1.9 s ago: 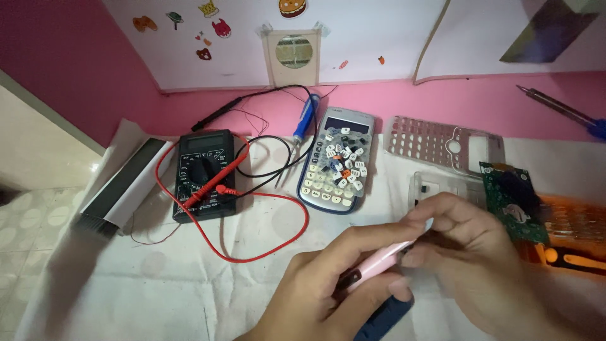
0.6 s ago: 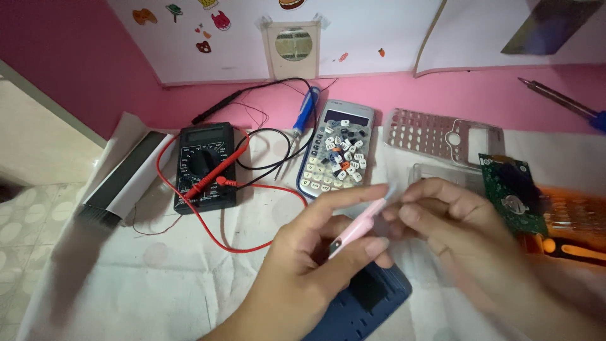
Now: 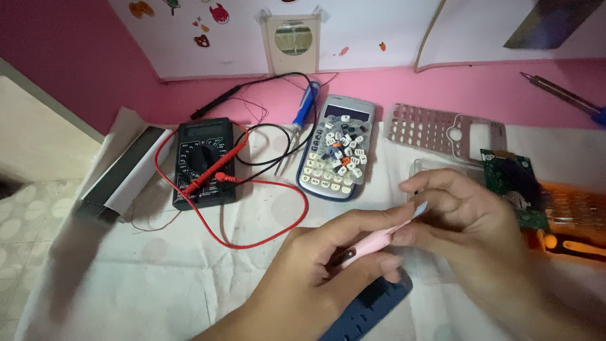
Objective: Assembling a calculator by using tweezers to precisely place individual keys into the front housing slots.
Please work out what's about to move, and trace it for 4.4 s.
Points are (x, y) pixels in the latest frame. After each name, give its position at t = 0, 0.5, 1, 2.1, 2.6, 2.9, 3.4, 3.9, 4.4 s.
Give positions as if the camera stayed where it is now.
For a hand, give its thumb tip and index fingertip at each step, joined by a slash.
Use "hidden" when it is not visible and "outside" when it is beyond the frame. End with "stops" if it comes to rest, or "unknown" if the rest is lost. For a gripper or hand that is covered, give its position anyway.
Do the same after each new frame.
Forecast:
pink craft knife with metal blade: (377, 241) (340, 206) (343, 210) (377, 232) (370, 230) stops
small black calculator key: (402, 204) (406, 207) (404, 202) (400, 221) (395, 217) (392, 215) (395, 215) stops
left hand: (395, 264)/(413, 208) (360, 221)/(369, 172) (366, 224)/(372, 174) (394, 251)/(404, 203) (388, 246)/(399, 200) (387, 243)/(399, 194) stops
right hand: (395, 234)/(406, 191) (405, 221)/(405, 179) (412, 212)/(407, 197) (399, 233)/(401, 192) (396, 227)/(394, 186) (399, 226)/(397, 183) (402, 223)/(400, 184) (405, 221)/(405, 187) (398, 226)/(404, 198)

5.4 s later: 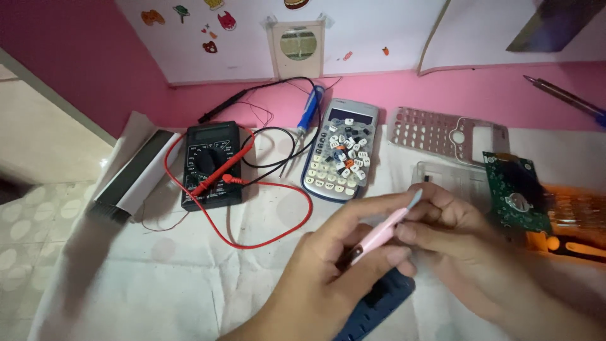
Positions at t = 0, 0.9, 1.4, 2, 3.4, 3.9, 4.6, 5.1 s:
pink craft knife with metal blade: (383, 231) (363, 218) (371, 225) (379, 232) (380, 239) (380, 239) (339, 205) (338, 203)
small black calculator key: hidden (397, 205) hidden hidden hidden hidden (384, 219) hidden
left hand: (402, 251)/(413, 199) (383, 236)/(390, 184) (390, 244)/(402, 195) (398, 253)/(414, 205) (396, 254)/(410, 214) (389, 258)/(411, 229) (381, 234)/(360, 212) (383, 234)/(358, 207)
right hand: (402, 228)/(402, 202) (410, 214)/(394, 196) (396, 224)/(387, 207) (398, 234)/(389, 229) (400, 229)/(398, 219) (397, 233)/(400, 224) (390, 230)/(385, 216) (381, 238)/(376, 222)

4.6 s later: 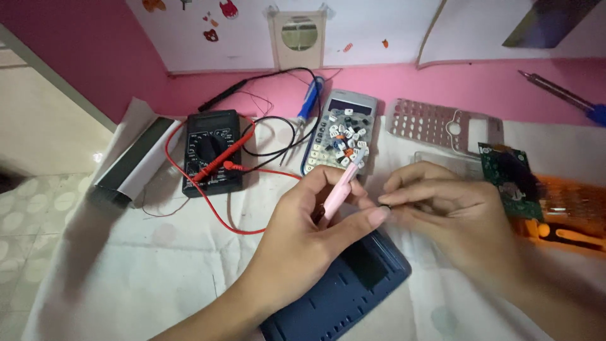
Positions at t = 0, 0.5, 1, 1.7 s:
pink craft knife with metal blade: (341, 189) (339, 189) (310, 158) (307, 148)
left hand: (381, 218)/(361, 196) (383, 218)/(359, 193) (346, 179)/(330, 167) (323, 155)/(308, 140)
right hand: (389, 216)/(384, 203) (380, 222)/(376, 207) (411, 188)/(410, 165) (453, 153)/(444, 155)

